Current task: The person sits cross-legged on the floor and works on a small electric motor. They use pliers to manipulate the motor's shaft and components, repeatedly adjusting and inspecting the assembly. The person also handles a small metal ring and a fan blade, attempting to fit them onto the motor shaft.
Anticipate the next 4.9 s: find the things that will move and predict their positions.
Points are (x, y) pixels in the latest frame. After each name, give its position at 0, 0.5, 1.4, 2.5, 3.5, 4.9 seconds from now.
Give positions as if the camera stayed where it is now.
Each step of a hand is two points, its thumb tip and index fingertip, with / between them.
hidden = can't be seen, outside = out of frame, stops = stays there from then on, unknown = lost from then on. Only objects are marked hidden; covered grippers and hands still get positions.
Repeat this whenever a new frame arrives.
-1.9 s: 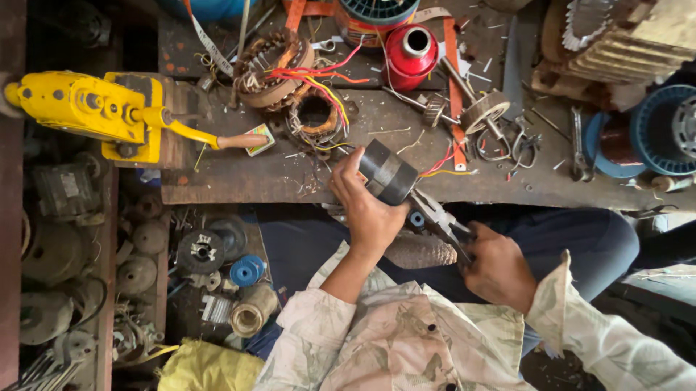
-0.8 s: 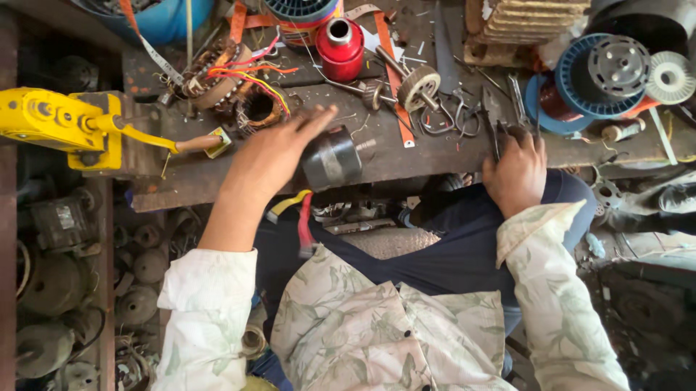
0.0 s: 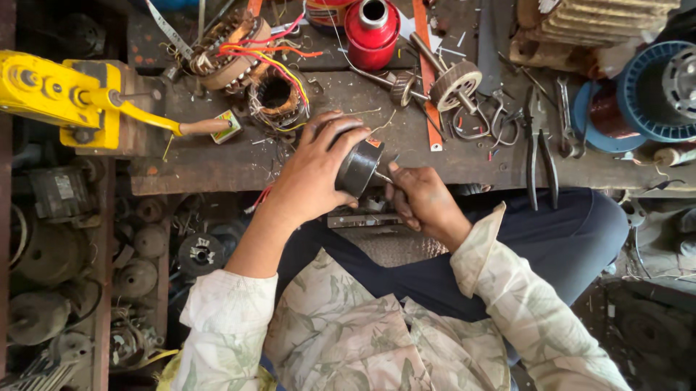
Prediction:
small black electric motor with wires: (355, 163) (354, 169) (369, 161) (371, 146) (359, 149) (371, 143)
combination pliers: (538, 141) (538, 141) (538, 141) (540, 137) (384, 173) (446, 164)
left hand: (352, 208)/(367, 133) (350, 209)/(368, 138) (358, 187)/(376, 126) (365, 191)/(362, 99) (367, 187)/(334, 126) (359, 179)/(377, 97)
right hand: (391, 174)/(393, 188) (380, 181)/(378, 186) (402, 177)/(396, 168) (516, 165)/(556, 148) (395, 210)/(387, 157) (436, 203)/(462, 158)

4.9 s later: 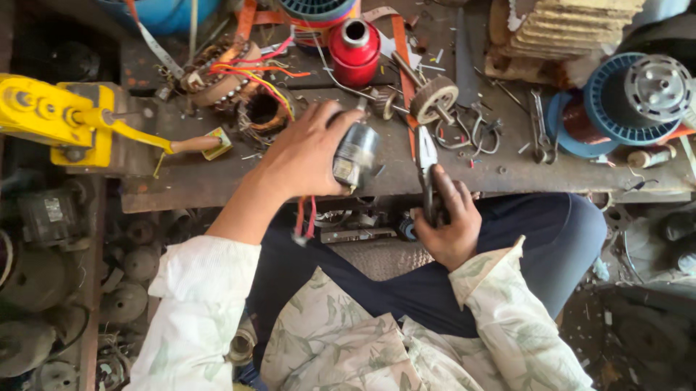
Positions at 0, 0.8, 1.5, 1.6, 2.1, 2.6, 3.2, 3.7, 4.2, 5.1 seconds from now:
small black electric motor with wires: (355, 155) (358, 171) (367, 180) (361, 191) (357, 201) (335, 170) (350, 158) (351, 160) (356, 160) (356, 155)
combination pliers: (427, 173) (407, 207) (419, 216) (438, 224) (453, 246) (423, 183) (426, 219) (416, 205) (419, 214) (418, 199)
left hand: (345, 190)/(358, 111) (384, 204)/(332, 139) (390, 210)/(336, 143) (386, 208)/(334, 144) (370, 222)/(322, 157) (355, 193)/(308, 140) (370, 182)/(332, 126) (371, 179)/(325, 129) (376, 175)/(333, 125) (367, 178)/(329, 125)
right hand: (421, 211)/(442, 166) (407, 238)/(420, 191) (410, 249)/(433, 200) (421, 240)/(461, 193) (418, 255)/(447, 212) (413, 228)/(437, 171) (440, 264)/(434, 232) (438, 244)/(434, 213) (449, 273)/(445, 279) (440, 244)/(441, 228)

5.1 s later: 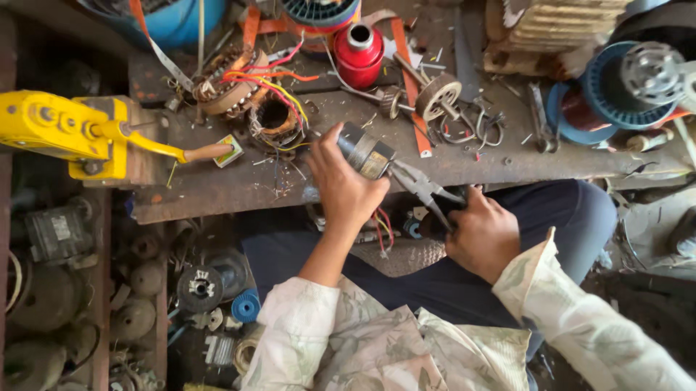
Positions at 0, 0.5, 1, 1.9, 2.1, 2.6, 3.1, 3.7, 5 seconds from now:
small black electric motor with wires: (364, 152) (359, 159) (348, 162) (350, 172) (350, 171) (352, 167) stops
combination pliers: (426, 191) (525, 151) (512, 136) (515, 144) stops
left hand: (376, 174)/(337, 125) (349, 168)/(387, 119) (373, 187)/(367, 135) (348, 196)/(358, 168) (357, 197)/(360, 168) (355, 196)/(365, 159) (358, 192)/(366, 157) (363, 190)/(371, 152) (358, 189)/(371, 148)
right hand: (450, 234)/(450, 218) (518, 182)/(532, 167) (506, 153)/(528, 143) (383, 190)/(389, 185) (387, 181)/(387, 203) (387, 195)/(388, 179) (400, 177)/(391, 212) (392, 185)/(396, 183) (393, 191)/(392, 184)

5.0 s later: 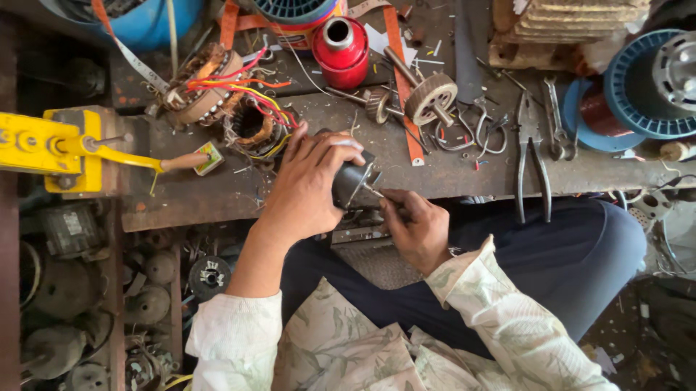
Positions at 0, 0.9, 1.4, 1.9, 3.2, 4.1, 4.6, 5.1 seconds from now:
small black electric motor with wires: (344, 174) (349, 181) (346, 183) (348, 176) (341, 148) (341, 148) (344, 155) (343, 162)
long thin metal bolt: hidden hidden hidden hidden (379, 219) (398, 171) (407, 145) (402, 157)
left hand: (343, 200)/(354, 159) (352, 204)/(357, 163) (352, 211)/(358, 161) (355, 222)/(374, 146) (364, 203)/(348, 201) (373, 189)/(317, 157) (373, 185)/(302, 139) (370, 196)/(303, 147)
right hand: (384, 201)/(384, 192) (385, 200)/(390, 193) (415, 188)/(400, 208) (532, 90)/(542, 77) (401, 226)/(402, 218) (456, 153)/(453, 157) (434, 147)/(433, 151) (417, 167)/(418, 162)

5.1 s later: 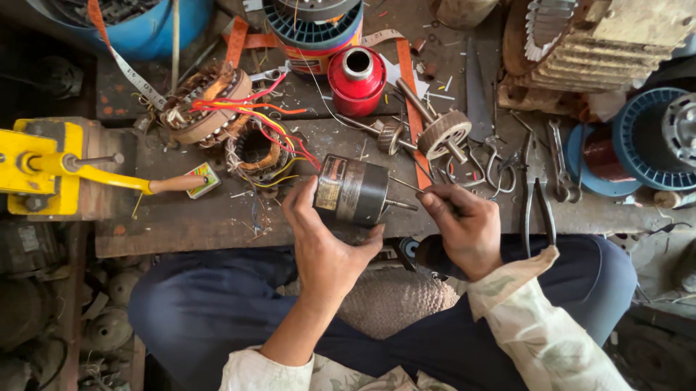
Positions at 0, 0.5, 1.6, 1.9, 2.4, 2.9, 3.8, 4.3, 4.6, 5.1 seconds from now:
small black electric motor with wires: (351, 191) (350, 194) (351, 198) (350, 196) (352, 205) (357, 207) (356, 200) (355, 205) (363, 201) (361, 201)
long thin metal bolt: (409, 186) (407, 194) (400, 194) (393, 196) (401, 221) hidden hidden hidden hidden hidden
left hand: (376, 227)/(310, 175) (373, 232)/(309, 183) (374, 236)/(311, 189) (370, 235)/(309, 188) (384, 232)/(313, 182) (382, 229)/(317, 185) (366, 198)/(346, 163) (361, 184)/(343, 169) (368, 177)/(350, 160) (341, 154)/(321, 128)
right hand: (424, 198)/(425, 192) (421, 204)/(418, 208) (412, 195)/(409, 200) (404, 195)/(404, 199) (407, 233)/(400, 234) (392, 223)/(414, 215) (377, 239)/(401, 207) (382, 237)/(403, 226) (402, 228)/(415, 221) (472, 196)/(469, 187)

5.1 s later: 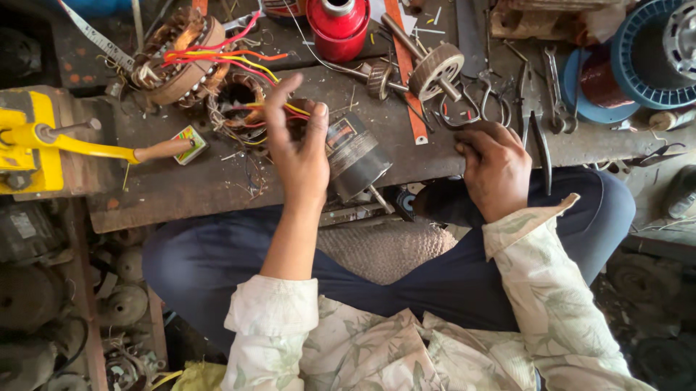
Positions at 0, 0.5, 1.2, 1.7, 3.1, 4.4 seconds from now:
small black electric motor with wires: (353, 159) (353, 159) (358, 140) (356, 134) (334, 144) (339, 159)
combination pliers: (532, 119) (530, 122) (465, 161) (437, 145) (385, 140) (385, 140)
left hand: (323, 111)/(299, 84) (363, 216)/(301, 110) (373, 183)/(357, 133) (374, 181)/(351, 126) (365, 167)/(306, 113) (384, 190)/(299, 109)
right hand: (462, 146)/(458, 136) (510, 153)/(542, 130) (468, 215)/(478, 138) (492, 205)/(434, 111) (390, 172)/(401, 171) (533, 75)/(541, 64)

